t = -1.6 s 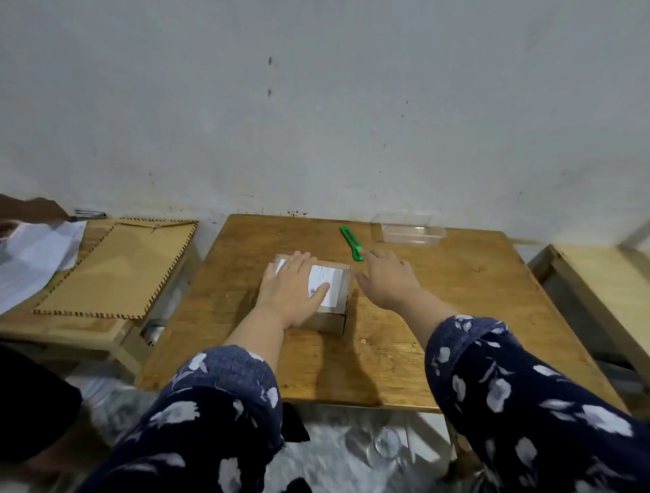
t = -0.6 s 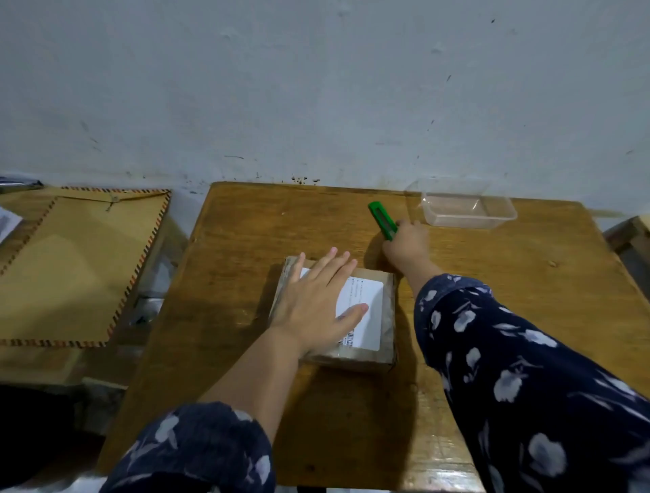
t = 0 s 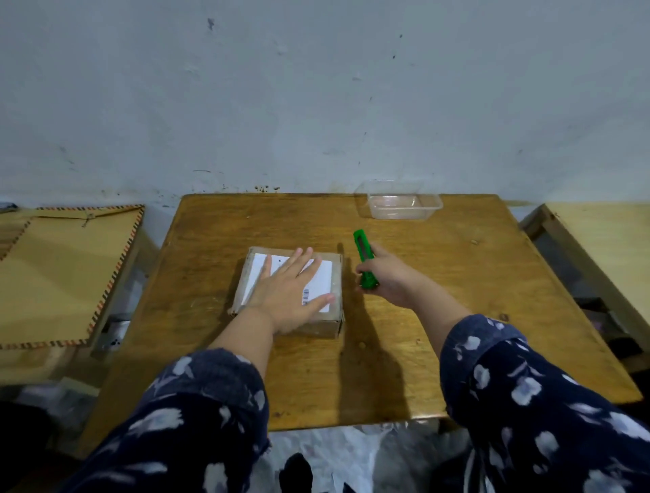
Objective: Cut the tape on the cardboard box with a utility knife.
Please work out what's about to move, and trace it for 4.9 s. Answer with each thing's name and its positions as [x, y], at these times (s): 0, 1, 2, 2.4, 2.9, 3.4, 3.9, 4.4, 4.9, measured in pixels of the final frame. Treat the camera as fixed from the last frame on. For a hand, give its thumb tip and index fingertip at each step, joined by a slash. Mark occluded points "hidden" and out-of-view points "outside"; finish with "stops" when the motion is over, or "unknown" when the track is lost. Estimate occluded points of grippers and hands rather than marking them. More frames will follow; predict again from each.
green utility knife: [365, 259] [363, 263] [349, 262] [351, 268] [356, 279] [358, 288] [364, 298] [368, 305] [372, 303]
cardboard box with white label: [290, 290] [290, 271] stops
right hand: [356, 269]/[362, 241] [364, 265]/[368, 248] [350, 264]/[345, 241] [350, 270]/[348, 244] [354, 281]/[350, 255] [356, 290]/[352, 263] [365, 304]/[361, 274] [367, 311]/[362, 279] [372, 307]/[366, 276]

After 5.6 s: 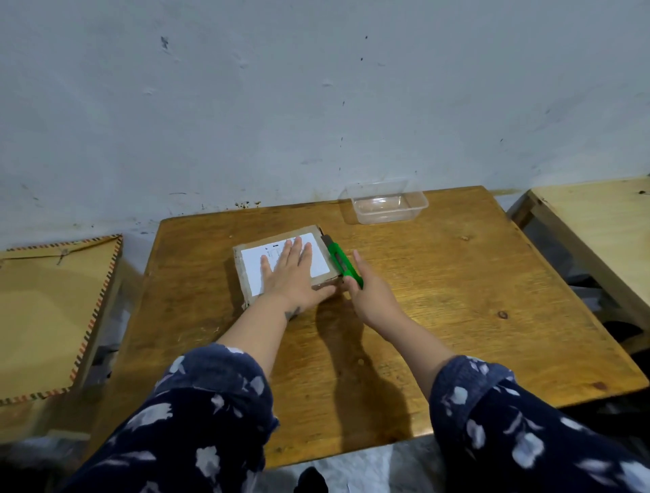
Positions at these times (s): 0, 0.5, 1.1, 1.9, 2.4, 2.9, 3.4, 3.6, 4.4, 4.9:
green utility knife: [346, 266] [347, 228] [349, 242] [366, 246] [370, 250] [375, 268] [379, 291] [381, 298] [402, 325] [363, 285]
cardboard box with white label: [287, 270] [284, 255] [287, 251] [316, 255] [319, 256] [315, 257] [313, 256] [313, 256] [317, 270] [315, 267]
left hand: [336, 281]/[308, 240] [308, 273]/[304, 231] [308, 297]/[306, 234] [359, 261]/[320, 228] [355, 285]/[324, 232] [354, 285]/[325, 233] [355, 286]/[324, 235] [355, 287]/[324, 235] [291, 312]/[300, 275] [313, 306]/[288, 258]
right hand: [346, 276]/[356, 245] [345, 233]/[351, 216] [350, 237]/[353, 223] [367, 240]/[361, 222] [376, 252]/[361, 235] [380, 269]/[368, 251] [384, 294]/[373, 275] [386, 303]/[375, 283] [401, 322]/[396, 300] [378, 284]/[357, 268]

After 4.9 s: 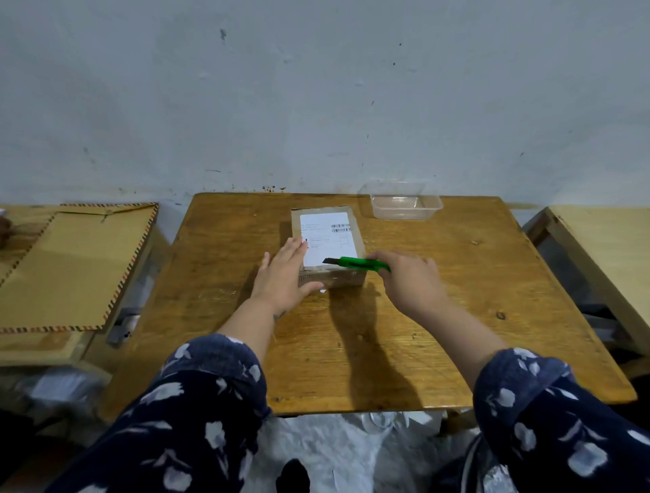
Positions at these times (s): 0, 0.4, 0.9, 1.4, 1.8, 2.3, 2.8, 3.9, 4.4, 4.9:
green utility knife: [370, 264] [355, 262] [344, 257] [353, 256] [360, 257] [365, 254] [390, 253] [382, 230] [332, 206] [337, 207]
cardboard box with white label: [328, 246] [329, 246] [328, 246] [329, 245] [330, 244] [329, 245] [330, 246] [323, 240] [293, 229] [293, 229]
left hand: [322, 281]/[305, 236] [324, 275]/[307, 235] [318, 276]/[306, 235] [322, 274]/[307, 234] [322, 275]/[308, 235] [322, 274]/[307, 234] [323, 275]/[307, 234] [336, 271]/[318, 219] [302, 263]/[284, 218] [299, 265]/[284, 217]
right hand: [384, 264]/[366, 249] [370, 258]/[351, 247] [360, 256]/[339, 238] [372, 256]/[350, 237] [377, 257]/[356, 240] [381, 250]/[360, 240] [404, 249]/[382, 239] [379, 238]/[389, 228] [340, 216]/[338, 209] [315, 185]/[313, 187]

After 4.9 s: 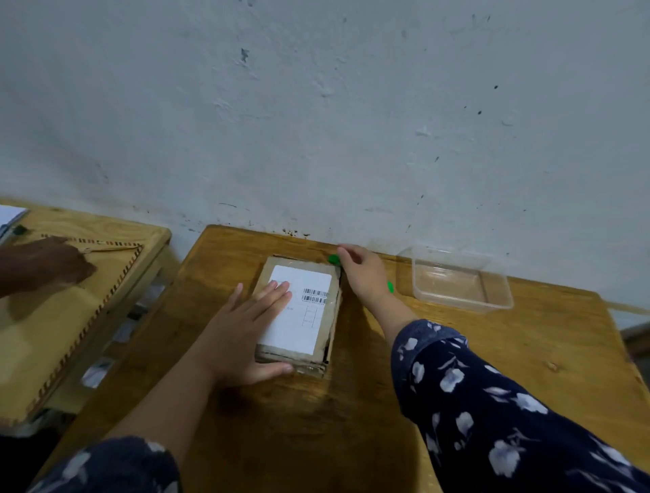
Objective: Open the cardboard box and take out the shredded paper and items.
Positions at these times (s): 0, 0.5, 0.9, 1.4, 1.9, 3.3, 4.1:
cardboard box with white label: [296, 313] [296, 333] [283, 394] [273, 423] [275, 408] [280, 397] [280, 397]
left hand: [293, 369]/[290, 291] [260, 361]/[229, 293] [219, 392]/[230, 357] [235, 442]/[215, 363] [243, 335]/[215, 276] [270, 432]/[285, 337] [247, 443]/[289, 350]
right hand: [340, 250]/[339, 248] [352, 308]/[354, 293] [330, 410]/[359, 379] [299, 456]/[351, 409] [341, 338]/[366, 302] [263, 416]/[301, 340] [271, 444]/[300, 354]

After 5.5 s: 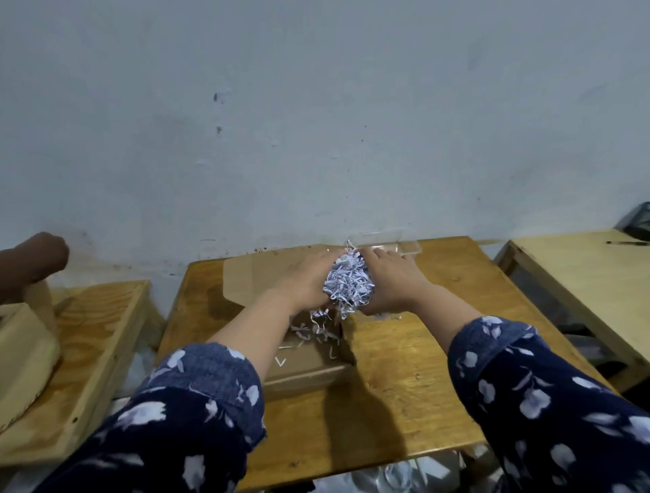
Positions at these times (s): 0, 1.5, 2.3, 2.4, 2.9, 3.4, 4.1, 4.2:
bunch of white shredded paper: [348, 282] [412, 325] [410, 318] [411, 317] [409, 317] [413, 327] [402, 331] [401, 331]
mint green packaged item: hidden hidden hidden hidden hidden [426, 317] [413, 318] [414, 317]
left hand: [326, 297]/[343, 250] [376, 324]/[400, 296] [413, 324]/[405, 311] [406, 325]/[399, 306] [420, 314]/[418, 308] [407, 312]/[404, 317] [407, 344]/[387, 308] [405, 344]/[383, 310]
right hand: [354, 307]/[357, 248] [420, 340]/[413, 316] [429, 314]/[423, 310] [437, 311]/[428, 306] [434, 311]/[421, 314] [444, 306]/[436, 306] [415, 323]/[400, 306] [416, 318]/[402, 306]

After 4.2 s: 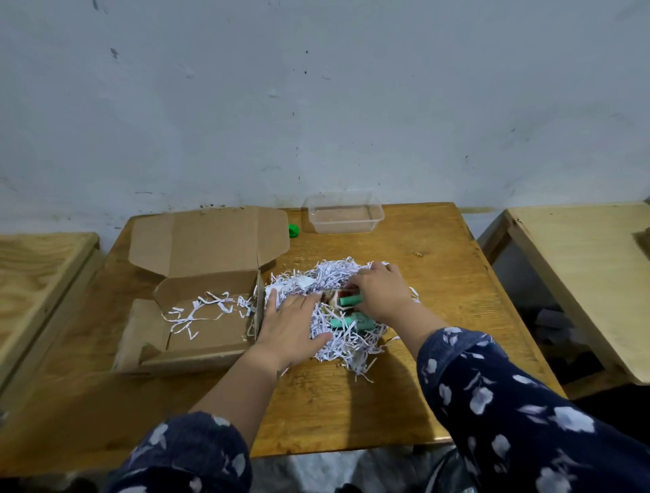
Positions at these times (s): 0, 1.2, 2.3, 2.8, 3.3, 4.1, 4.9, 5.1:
mint green packaged item: [350, 298] [397, 237] [423, 271] [423, 279] stops
mint green packaged item: [352, 322] [352, 322] [352, 322] [352, 322] [353, 325] [385, 260] [441, 271] [439, 270]
left hand: [333, 327]/[320, 286] [376, 277]/[361, 248] [351, 288]/[348, 267] [345, 308]/[347, 294] [327, 333]/[323, 301] [363, 303]/[365, 280] [354, 294]/[355, 275] [352, 287]/[353, 276]
right hand: [355, 299]/[345, 283] [395, 234]/[395, 238] [414, 273]/[427, 274] [355, 301]/[348, 296] [354, 324]/[347, 301] [378, 255]/[387, 258] [437, 267]/[448, 267] [432, 264]/[445, 265]

